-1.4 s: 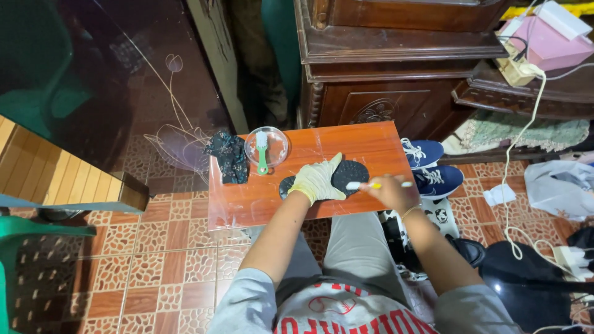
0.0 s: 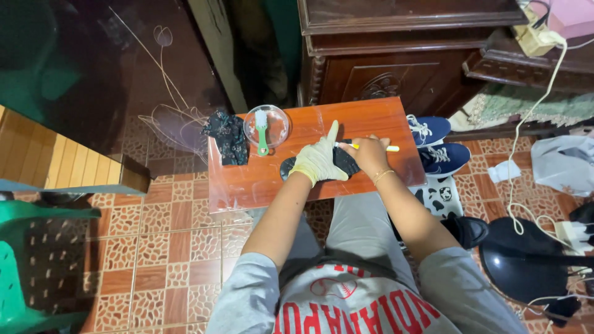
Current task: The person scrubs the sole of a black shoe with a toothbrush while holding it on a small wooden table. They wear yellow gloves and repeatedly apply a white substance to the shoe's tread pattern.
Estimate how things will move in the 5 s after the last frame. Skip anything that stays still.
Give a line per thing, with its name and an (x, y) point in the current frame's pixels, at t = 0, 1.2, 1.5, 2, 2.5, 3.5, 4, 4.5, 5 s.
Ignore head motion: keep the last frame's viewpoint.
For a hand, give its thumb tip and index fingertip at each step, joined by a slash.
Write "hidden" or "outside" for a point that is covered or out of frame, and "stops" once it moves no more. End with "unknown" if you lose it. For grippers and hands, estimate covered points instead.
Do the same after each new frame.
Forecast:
white and yellow toothbrush: (362, 147) (382, 163) (385, 168) (393, 163) (373, 169) (361, 165) (360, 163) (364, 171) (366, 168)
left hand: (348, 180)/(334, 124) (348, 182)/(337, 137) (348, 181)/(336, 137) (349, 182)/(337, 136) (349, 183)/(336, 137) (347, 182)/(336, 138) (346, 180)/(337, 138) (344, 180)/(343, 139) (346, 182)/(344, 138)
right hand: (340, 144)/(351, 148) (363, 160)/(373, 162) (365, 163)/(375, 168) (375, 157)/(386, 166) (353, 170)/(364, 170) (339, 167)/(351, 169) (339, 161)/(353, 165) (357, 175)/(362, 169) (355, 170)/(358, 168)

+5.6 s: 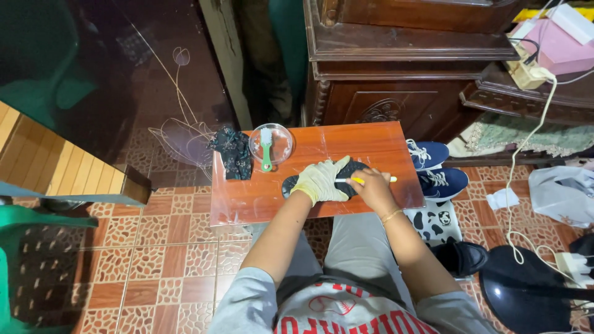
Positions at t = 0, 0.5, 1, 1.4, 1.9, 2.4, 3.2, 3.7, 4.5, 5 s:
white and yellow toothbrush: (362, 180) (368, 173) (363, 181) (368, 181) (370, 178) (364, 181) (365, 179) (344, 184) (355, 178) (348, 181)
left hand: (347, 200)/(347, 157) (347, 199)/(347, 157) (346, 200)/(347, 157) (347, 199)/(347, 158) (347, 200)/(347, 158) (346, 201)/(348, 159) (324, 207)/(313, 170) (322, 203)/(312, 166) (313, 206)/(297, 171) (314, 206)/(295, 178)
right hand: (349, 182)/(351, 180) (355, 175)/(360, 173) (349, 184)/(352, 183) (355, 182)/(358, 182) (357, 179)/(363, 177) (349, 178)/(350, 164) (353, 179)/(358, 176) (334, 186)/(339, 185) (345, 178)/(351, 176) (337, 181)/(345, 181)

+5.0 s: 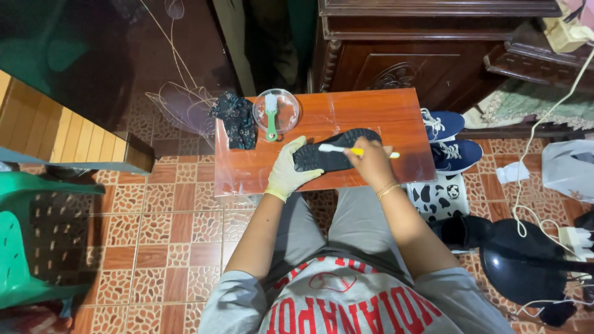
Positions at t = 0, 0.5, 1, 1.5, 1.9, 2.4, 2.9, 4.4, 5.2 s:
white and yellow toothbrush: (358, 151) (348, 157) (339, 155) (337, 145) (358, 145) (379, 140) (343, 163) (374, 155) (381, 149)
left hand: (322, 177)/(302, 147) (320, 176)/(301, 146) (320, 175)/(300, 144) (320, 173)/(300, 144) (319, 173)/(300, 144) (320, 173)/(300, 145) (320, 172)/(300, 143) (314, 170)/(297, 137) (311, 173)/(293, 135)
right hand: (346, 152)/(354, 152) (336, 160)/(345, 158) (327, 160)/(336, 157) (327, 149)/(336, 146) (347, 148)/(355, 146) (369, 141)/(379, 140) (333, 168)/(342, 164) (364, 151)/(372, 156) (369, 143)/(376, 145)

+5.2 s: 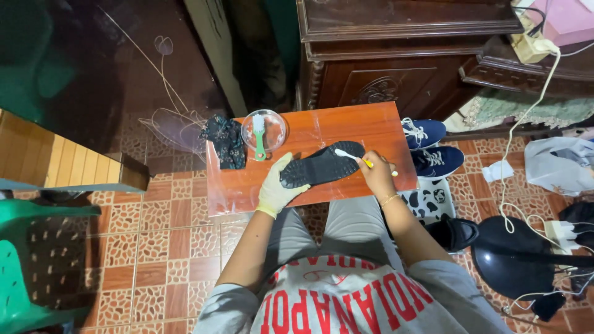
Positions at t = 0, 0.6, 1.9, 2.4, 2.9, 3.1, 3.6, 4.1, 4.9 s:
white and yellow toothbrush: (368, 163) (370, 162) (378, 156) (375, 150) (360, 163) (377, 152) (371, 154) (382, 158) (389, 157)
right hand: (356, 158)/(362, 159) (360, 160)/(368, 162) (367, 157)/(372, 161) (364, 148)/(371, 155) (349, 163)/(358, 165) (365, 148)/(373, 155) (359, 151)/(366, 158) (370, 155)/(377, 161) (376, 156)/(384, 164)

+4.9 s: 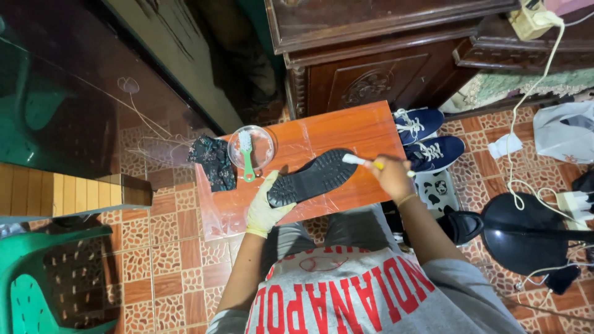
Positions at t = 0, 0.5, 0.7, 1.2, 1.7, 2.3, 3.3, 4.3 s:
white and yellow toothbrush: (378, 165) (368, 176) (373, 174) (356, 173) (351, 169) (354, 167) (323, 173) (307, 172)
right hand: (364, 166)/(374, 172) (354, 177)/(362, 179) (360, 175)/(366, 178) (344, 176)/(352, 176) (337, 171)/(346, 171) (343, 168)/(352, 172) (311, 177)/(320, 172) (296, 178)/(306, 173)

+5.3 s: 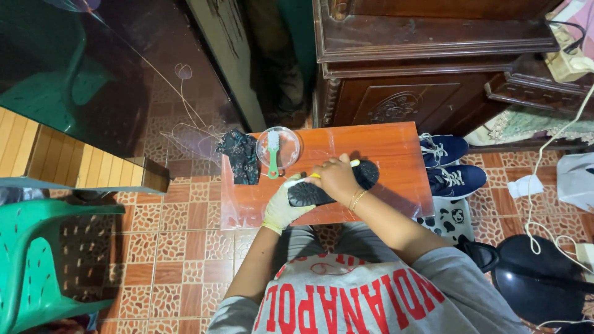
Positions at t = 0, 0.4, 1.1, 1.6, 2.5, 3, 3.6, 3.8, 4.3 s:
white and yellow toothbrush: (319, 174) (319, 181) (319, 188) (326, 174) (324, 187) (332, 178) (331, 178) (331, 184) (332, 183)
right hand: (305, 185)/(314, 177) (306, 190)/(316, 182) (308, 197)/(317, 187) (315, 181)/(324, 176) (313, 194)/(322, 186) (320, 183)/(329, 178) (321, 183)/(329, 179) (320, 191)/(329, 186) (321, 190)/(331, 185)

